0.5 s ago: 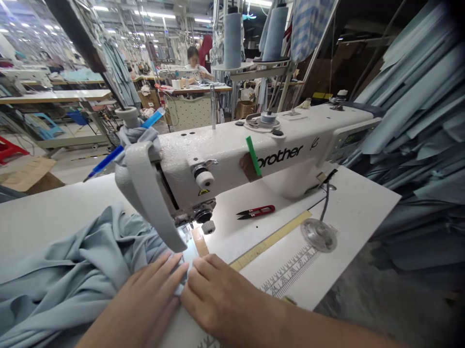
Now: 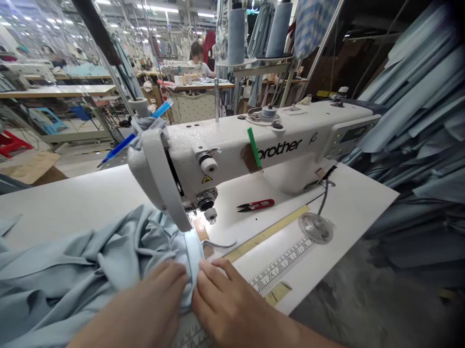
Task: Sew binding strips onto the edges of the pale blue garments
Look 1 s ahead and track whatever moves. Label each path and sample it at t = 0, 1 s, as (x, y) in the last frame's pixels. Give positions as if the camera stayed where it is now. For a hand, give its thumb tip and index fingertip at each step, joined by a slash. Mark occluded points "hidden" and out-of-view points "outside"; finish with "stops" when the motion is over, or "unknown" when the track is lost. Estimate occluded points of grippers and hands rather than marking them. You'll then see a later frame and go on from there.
pale blue garment with bound edge: (102, 266) (87, 257)
right hand: (199, 296)/(195, 292) (188, 278)/(185, 274)

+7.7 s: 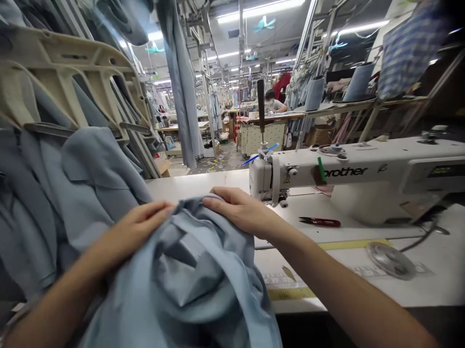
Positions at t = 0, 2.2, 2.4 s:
pale blue garment with bound edge: (189, 276) (230, 247) (235, 248)
left hand: (164, 214)/(166, 210) (255, 229)/(244, 227) (260, 234)/(254, 231)
right hand: (202, 202)/(212, 216) (266, 253)/(260, 250) (279, 254)/(269, 252)

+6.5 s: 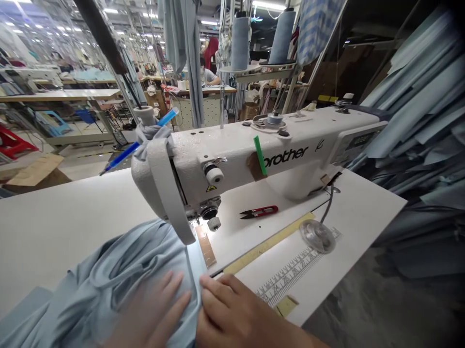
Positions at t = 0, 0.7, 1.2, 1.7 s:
pale blue garment with bound edge: (124, 276) (126, 320) (119, 316) (103, 295)
right hand: (201, 322)/(200, 317) (197, 264)/(194, 272) (219, 338)/(210, 342) (213, 342)/(208, 341)

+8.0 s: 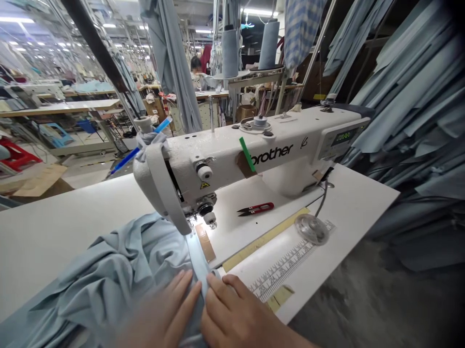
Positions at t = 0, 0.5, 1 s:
pale blue garment with bound edge: (116, 274) (112, 258) (114, 259)
left hand: outside/(201, 294) (184, 301)/(194, 258) (162, 307)/(186, 275)
right hand: (205, 314)/(203, 313) (192, 284)/(188, 276) (196, 290)/(191, 285)

